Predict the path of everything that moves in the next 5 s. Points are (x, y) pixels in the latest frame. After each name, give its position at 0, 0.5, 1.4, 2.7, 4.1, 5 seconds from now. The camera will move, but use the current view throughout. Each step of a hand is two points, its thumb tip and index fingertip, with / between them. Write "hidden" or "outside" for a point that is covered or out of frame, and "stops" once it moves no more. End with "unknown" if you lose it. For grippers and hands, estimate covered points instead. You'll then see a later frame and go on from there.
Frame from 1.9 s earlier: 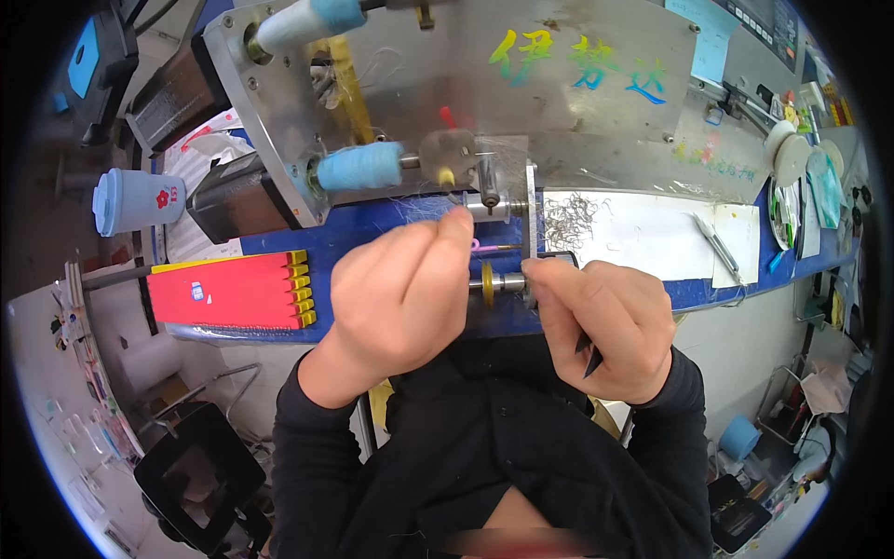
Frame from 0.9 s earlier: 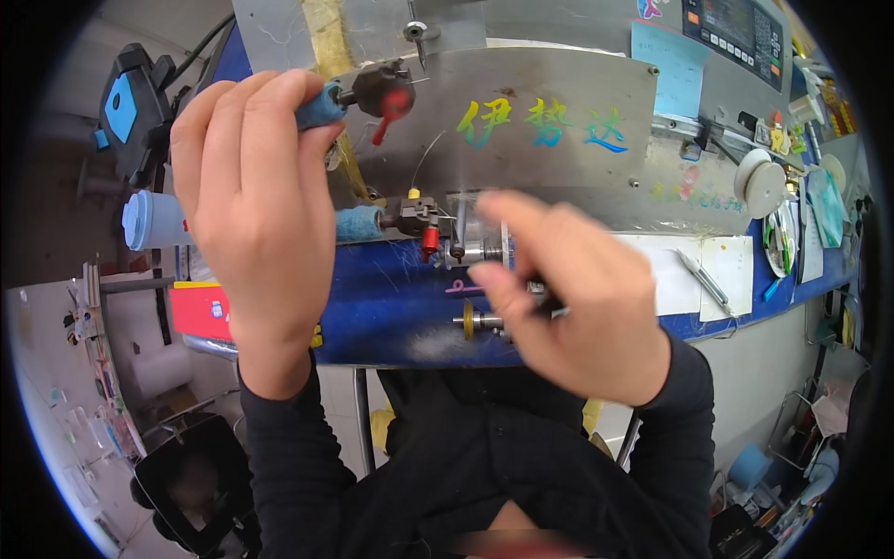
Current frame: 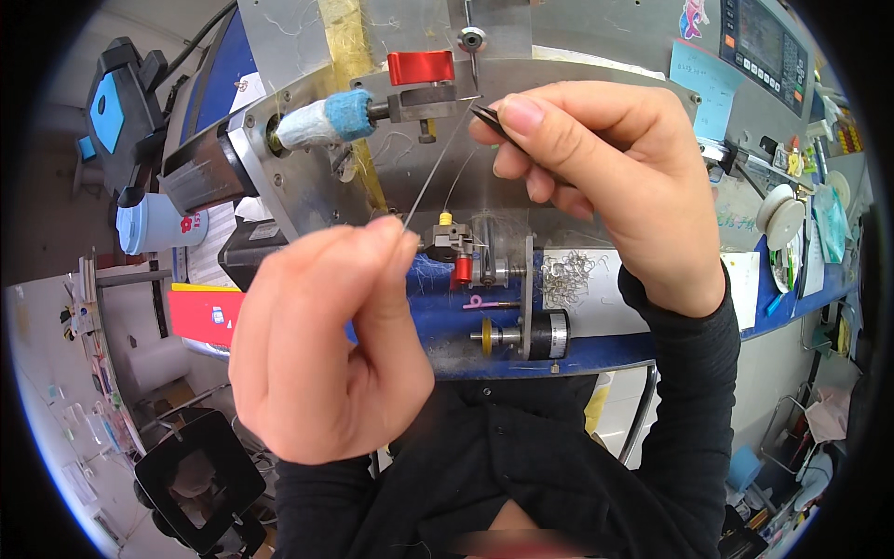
black thread snips: (503, 130) (547, 188) (541, 272) hidden (593, 269) (571, 128)
left hand: (378, 236)/(379, 225) (410, 285)/(400, 269) (425, 246)/(425, 242) (389, 276)/(367, 253) (394, 166)/(386, 153) (330, 120)/(336, 77)
right hand: (505, 110)/(477, 130) (568, 180)/(525, 176) (554, 286)/(550, 253) (548, 383)/(557, 372) (531, 197)/(490, 171) (491, 131)/(482, 126)

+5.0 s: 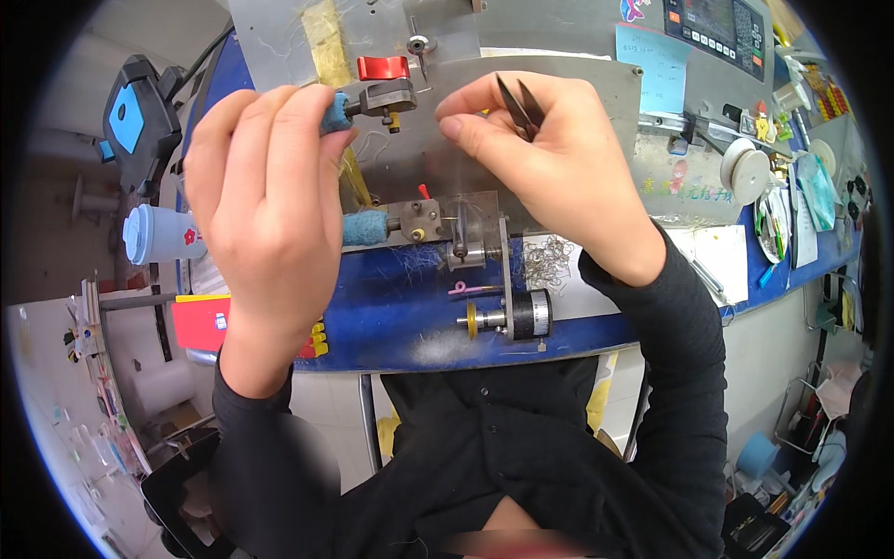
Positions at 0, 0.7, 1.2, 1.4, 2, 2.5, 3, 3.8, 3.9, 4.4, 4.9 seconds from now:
black thread snips: (525, 115) (544, 120) (719, 156) (825, 171) (538, 449) (555, 344) (510, 308) (557, 361) (542, 335) (534, 306) (525, 272)
left hand: (318, 124)/(321, 87) (331, 128)/(319, 101) (302, 158)/(269, 115) (313, 165)/(296, 141) (607, 348)/(615, 327) (372, 223)/(354, 198) (382, 224)/(374, 225) (407, 202)/(415, 203) (417, 198)/(425, 200) (400, 212)/(402, 203) (449, 185)/(447, 179)
right hand: (454, 124)/(449, 122) (458, 117)/(450, 122) (645, 145)/(622, 99) (792, 135)/(777, 104) (524, 419)/(516, 389) (529, 282)/(524, 238) (494, 257)/(479, 217) (523, 317)/(516, 286) (503, 324)/(505, 268) (447, 222)/(433, 197) (512, 283)/(519, 242)

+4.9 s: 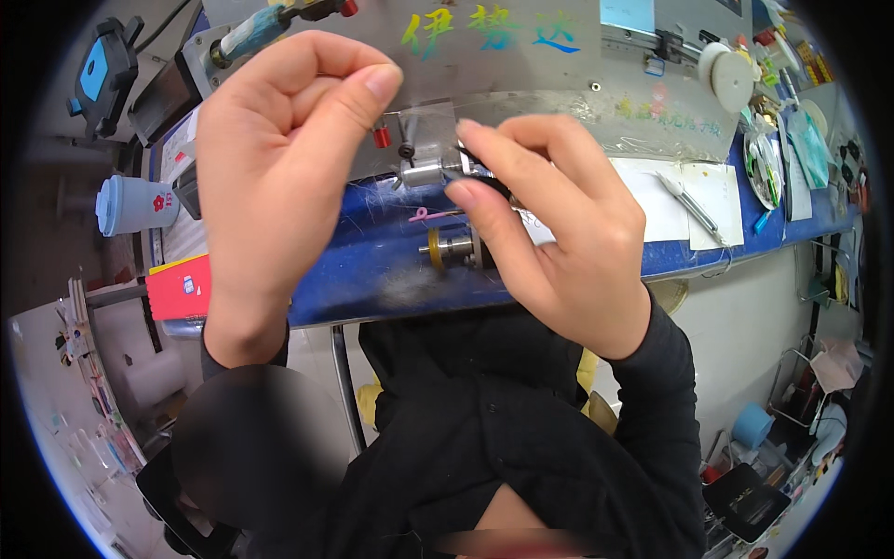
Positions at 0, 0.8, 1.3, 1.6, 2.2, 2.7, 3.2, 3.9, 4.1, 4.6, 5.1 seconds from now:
black thread snips: (482, 170) (634, 351) (577, 341) (550, 336) (506, 171) (488, 163) (550, 243) (545, 305) (542, 323) (537, 357) (537, 347)
left hand: (385, 74)/(387, 75) (382, 252)/(408, 255) (491, 309)/(485, 318) (446, 294)/(439, 269) (312, 164)/(317, 106) (326, 159)/(314, 117) (317, 202)/(316, 178) (395, 314)/(412, 321) (414, 309)/(445, 320) (463, 326)/(481, 349) (486, 339)/(488, 363)
right hand: (470, 188)/(469, 132) (571, 380)/(557, 326) (559, 328)/(552, 313) (536, 324)/(512, 302) (469, 131)/(445, 88) (437, 120)/(413, 90) (493, 213)/(471, 182) (421, 375)/(403, 367) (447, 392)/(421, 387) (492, 324)/(472, 317) (494, 329)/(479, 320)

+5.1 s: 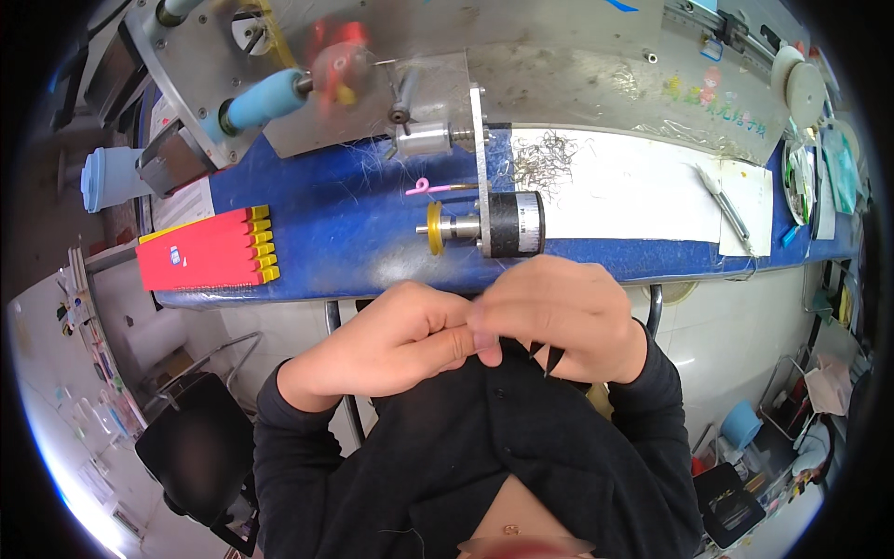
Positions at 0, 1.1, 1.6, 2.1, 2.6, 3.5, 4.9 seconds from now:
black thread snips: (546, 355) (299, 302) (304, 291) (354, 300) outside outside (460, 143)
left hand: (490, 336)/(489, 360) (199, 300)/(207, 296) (186, 280)/(193, 278) (167, 296)/(168, 306) (239, 34)/outside outside (325, 66)/(329, 48)
right hand: (499, 327)/(484, 320) (292, 295)/(250, 274) (302, 286)/(262, 262) (337, 323)/(291, 257) outside outside (444, 90)/(447, 114)

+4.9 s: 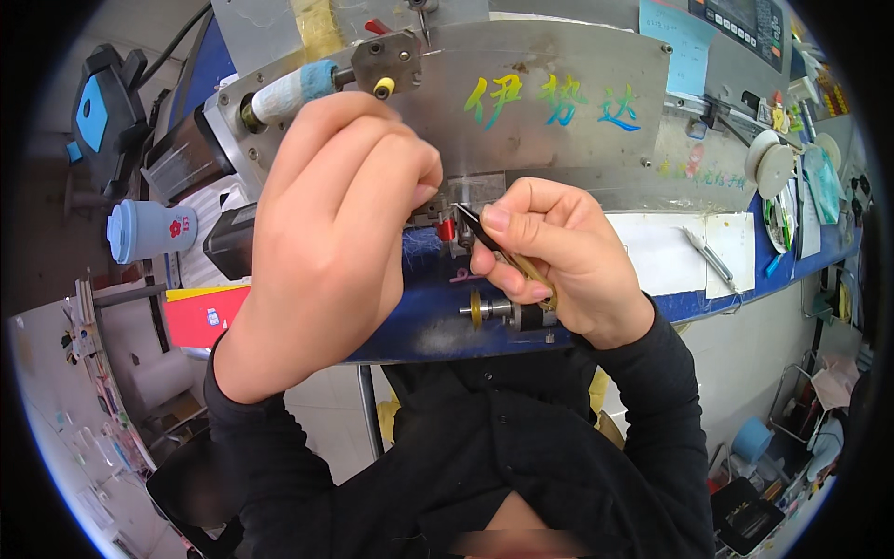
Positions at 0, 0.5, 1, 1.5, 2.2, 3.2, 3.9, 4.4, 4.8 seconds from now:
black thread snips: (506, 252) (606, 270) (503, 187) (618, 90) (638, 378) (643, 344) (612, 342) (701, 262) (614, 308)
white pen-shaped heat tool: (710, 259) (710, 259) (710, 259) (710, 259) (710, 259) (637, 278) (601, 281) (694, 245) (698, 252)
left hand: (400, 184)/(410, 176) (363, 233)/(359, 189) (460, 210)/(430, 248) (354, 193)/(343, 227) (469, 307)/(433, 289) (472, 300)/(474, 294) (473, 299)/(474, 297) (482, 291)/(480, 293) (485, 290)/(482, 300)
right hand: (494, 208)/(494, 226) (529, 259)/(524, 215) (476, 190)/(474, 185) (519, 58)/(523, 81) (587, 318)/(587, 309) (619, 289)/(625, 247) (599, 291)/(587, 252) (705, 261)/(693, 224) (599, 318)/(606, 280)

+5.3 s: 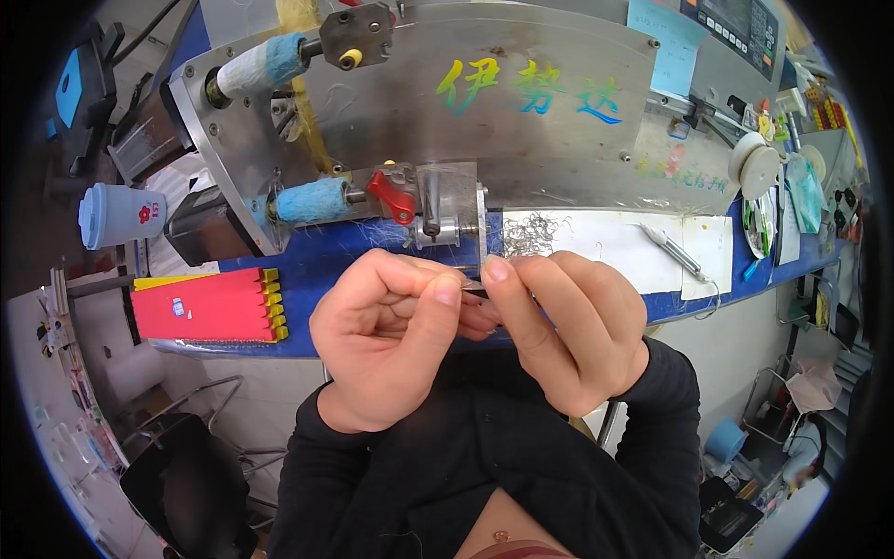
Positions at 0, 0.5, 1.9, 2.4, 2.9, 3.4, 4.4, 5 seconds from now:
black thread snips: (478, 292) (472, 286) (632, 342) (686, 304) (670, 245) (614, 124) (451, 46) (477, 77)
left hand: (443, 284)/(442, 291) (439, 277)/(438, 284) (490, 313)/(496, 304) (521, 295)/(531, 293) (404, 300)/(401, 288) (291, 91)/(274, 26) (412, 72)/(365, 144) unknown
right hand: (513, 294)/(505, 256) (523, 298)/(491, 258) (538, 323)/(564, 314) (651, 263)/(653, 258) (564, 411)/(528, 399) (524, 70)/(494, 16) (410, 40)/(415, 32) (459, 74)/(449, 57)

